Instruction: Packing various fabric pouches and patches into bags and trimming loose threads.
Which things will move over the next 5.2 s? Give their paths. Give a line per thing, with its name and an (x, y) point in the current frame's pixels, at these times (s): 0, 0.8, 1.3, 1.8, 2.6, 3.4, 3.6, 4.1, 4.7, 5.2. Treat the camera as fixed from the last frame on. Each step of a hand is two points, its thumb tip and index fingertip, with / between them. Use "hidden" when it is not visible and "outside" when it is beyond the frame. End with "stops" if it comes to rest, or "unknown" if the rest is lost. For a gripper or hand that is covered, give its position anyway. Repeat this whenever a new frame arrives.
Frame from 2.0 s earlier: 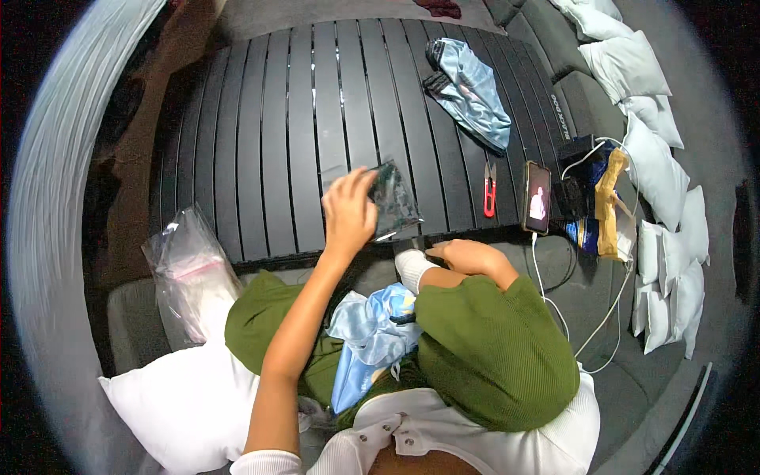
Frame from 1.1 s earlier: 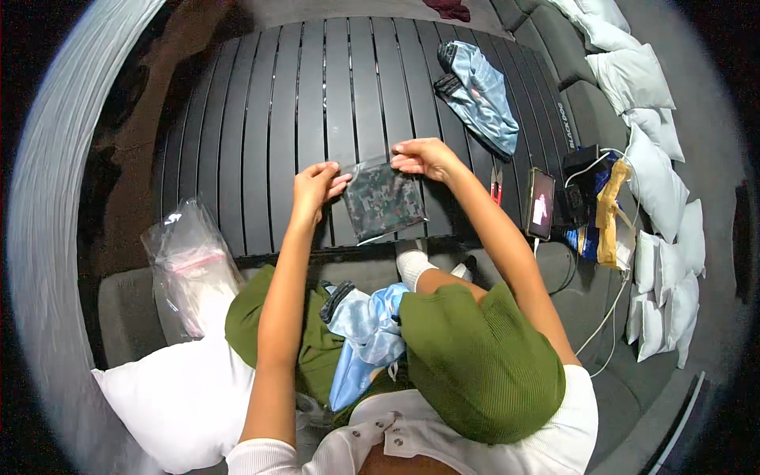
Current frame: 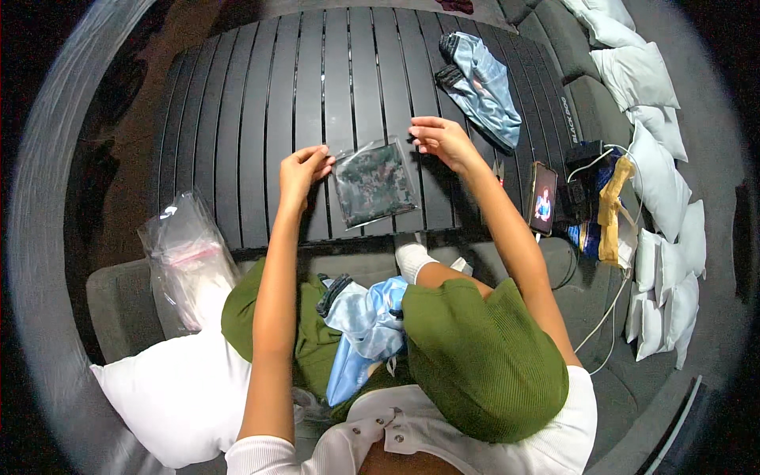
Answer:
left hand: (324, 148)/(326, 149) (329, 150)/(330, 148) (333, 155)/(333, 154) (333, 159)/(333, 156) (332, 173)/(332, 170) (330, 179)/(334, 176) (342, 179)/(336, 175) (335, 172)/(326, 158) (342, 175)/(318, 140) (344, 178)/(316, 140)
right hand: (414, 131)/(410, 123) (401, 135)/(397, 134) (405, 138)/(400, 135) (409, 145)/(404, 143) (415, 166)/(411, 161) (423, 170)/(410, 166) (423, 171)/(412, 167) (424, 166)/(413, 166) (424, 168)/(412, 167) (423, 166)/(411, 157)

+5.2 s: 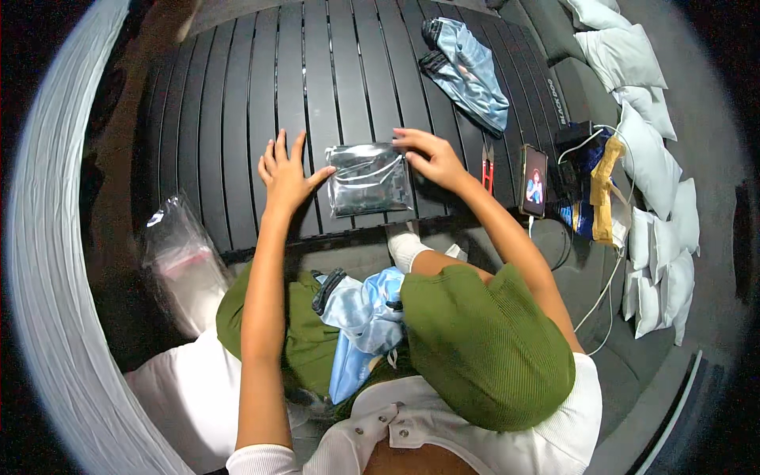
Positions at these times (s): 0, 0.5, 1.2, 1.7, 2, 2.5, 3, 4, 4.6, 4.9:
left hand: (331, 170)/(301, 134) (370, 182)/(369, 157) (392, 206)/(397, 175) (390, 206)/(398, 177) (394, 207)/(399, 178) (380, 195)/(379, 171) (380, 194)/(384, 171) (343, 140)/(335, 141) (333, 132)/(332, 135) (329, 128)/(328, 130)
right hand: (412, 154)/(399, 145) (428, 157)/(418, 147) (408, 158)/(409, 153) (399, 126)/(398, 131) (395, 123)/(395, 130) (381, 156)/(375, 137) (372, 143)/(376, 136) (402, 138)/(403, 137) (402, 125)/(398, 127) (400, 125)/(398, 127)

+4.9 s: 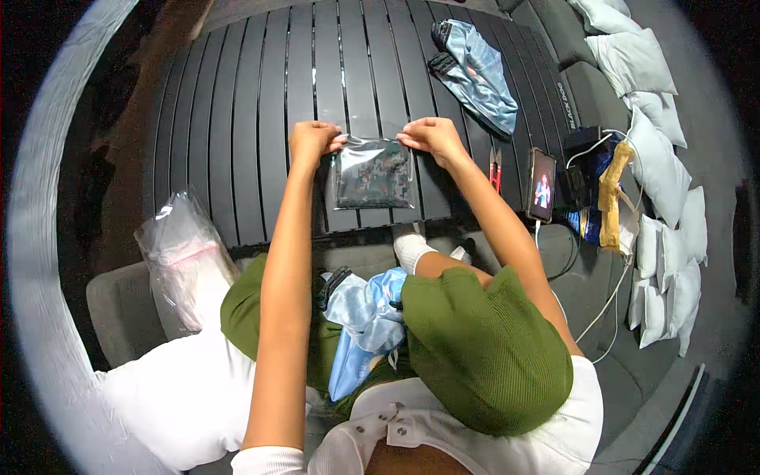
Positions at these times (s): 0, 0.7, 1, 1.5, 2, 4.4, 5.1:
left hand: (337, 128)/(337, 130) (335, 131)/(335, 133) (332, 139)/(329, 138) (333, 153)/(335, 146) (325, 161)/(341, 149) (406, 189)/(396, 153) (405, 189)/(393, 163)
right hand: (409, 127)/(406, 129) (411, 130)/(410, 130) (413, 134)/(411, 132) (418, 149)/(413, 147) (421, 160)/(412, 153) (421, 157)/(422, 152) (424, 178)/(422, 172)

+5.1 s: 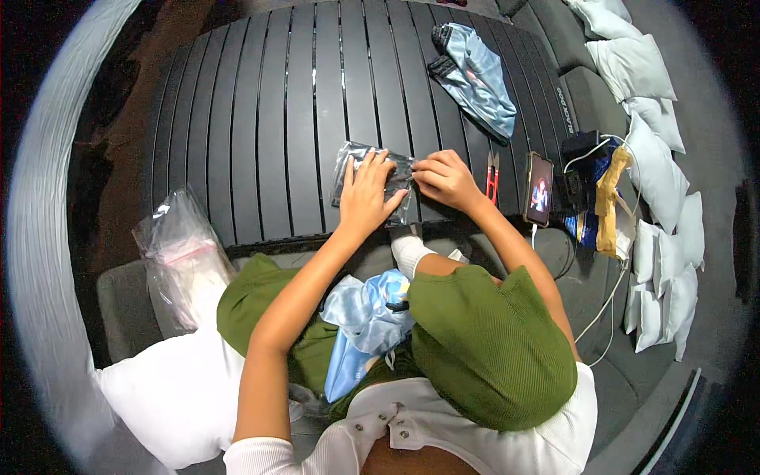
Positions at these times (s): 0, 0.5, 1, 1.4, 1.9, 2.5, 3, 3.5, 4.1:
clear plastic bag with dark camouflage fabric: (374, 182) (385, 186) (379, 182) (388, 174) (377, 133) (365, 150) (361, 151) (362, 151) (306, 49)
left hand: (402, 191)/(390, 165) (362, 164)/(367, 154) (372, 196)/(357, 145) (351, 151)/(336, 139) (325, 153)/(334, 141) (358, 151)/(349, 124) (355, 152)/(346, 125) (367, 174)/(361, 148) (303, 87)/(287, 66)
right hand: (422, 180)/(419, 174) (426, 183)/(418, 167) (404, 219)/(396, 176) (427, 162)/(436, 142) (444, 165)/(442, 155) (367, 150)/(363, 122) (363, 153)/(360, 127) (380, 169)/(376, 134) (313, 102)/(308, 74)

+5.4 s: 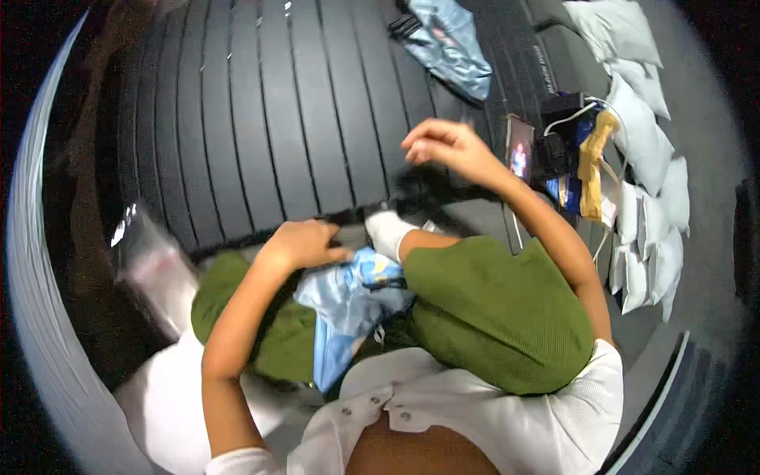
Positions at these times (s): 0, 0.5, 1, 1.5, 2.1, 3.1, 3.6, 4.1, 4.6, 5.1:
light blue fabric sleeve with black cuffs: (348, 294) (338, 278) (340, 170) (324, 167) (322, 168) (315, 102) (306, 109) (305, 121) (318, 118) (320, 121)
left hand: (347, 249)/(329, 237) (307, 215)/(305, 213) (299, 154)/(307, 149) (297, 146)/(269, 127) (314, 95)/(301, 73) (204, 160)/(190, 152) (217, 187)/(193, 161) (192, 177)/(188, 176) (182, 168)/(182, 170) (183, 162)/(188, 164)
right hand: (420, 148)/(412, 151) (340, 279)/(308, 237) (380, 70)/(352, 76) (357, 95)/(383, 79) (359, 98)/(347, 104) (346, 28)/(354, 10) (408, 156)/(414, 138) (429, 121)/(442, 120) (461, 125)/(455, 111) (442, 127)/(455, 105)

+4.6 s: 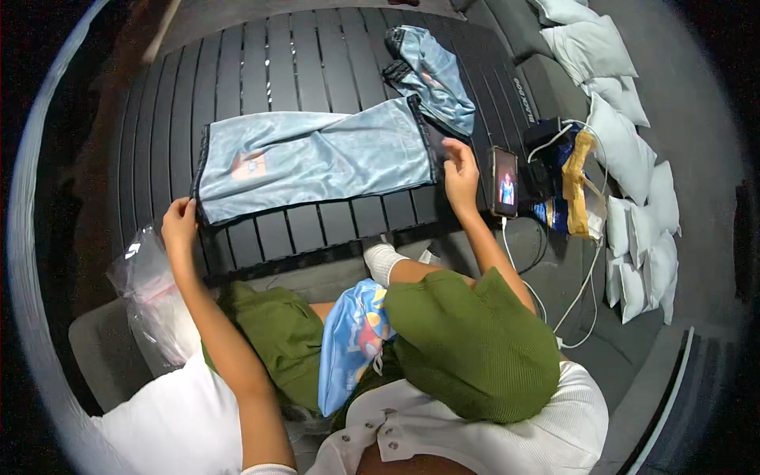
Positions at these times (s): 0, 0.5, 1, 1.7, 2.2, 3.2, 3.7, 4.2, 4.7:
light blue fabric sleeve with black cuffs: (318, 158) (322, 158) (318, 160) (323, 160) (311, 158) (352, 157) (356, 157) stops
left hand: (192, 199)/(191, 201) (194, 193)/(197, 195) (202, 195)/(202, 199) (206, 195)/(207, 204) (179, 185)/(193, 193) (277, 178)/(296, 184) (312, 191)/(319, 186) (319, 203)/(318, 195) (284, 187)/(277, 163)
right hand: (447, 159)/(441, 146) (430, 163)/(441, 142) (418, 163)/(417, 158) (433, 161)/(439, 146) (461, 116)/(460, 106) (316, 214)/(325, 204) (322, 203)/(337, 204) (322, 177)/(327, 188) (327, 216)/(322, 173)

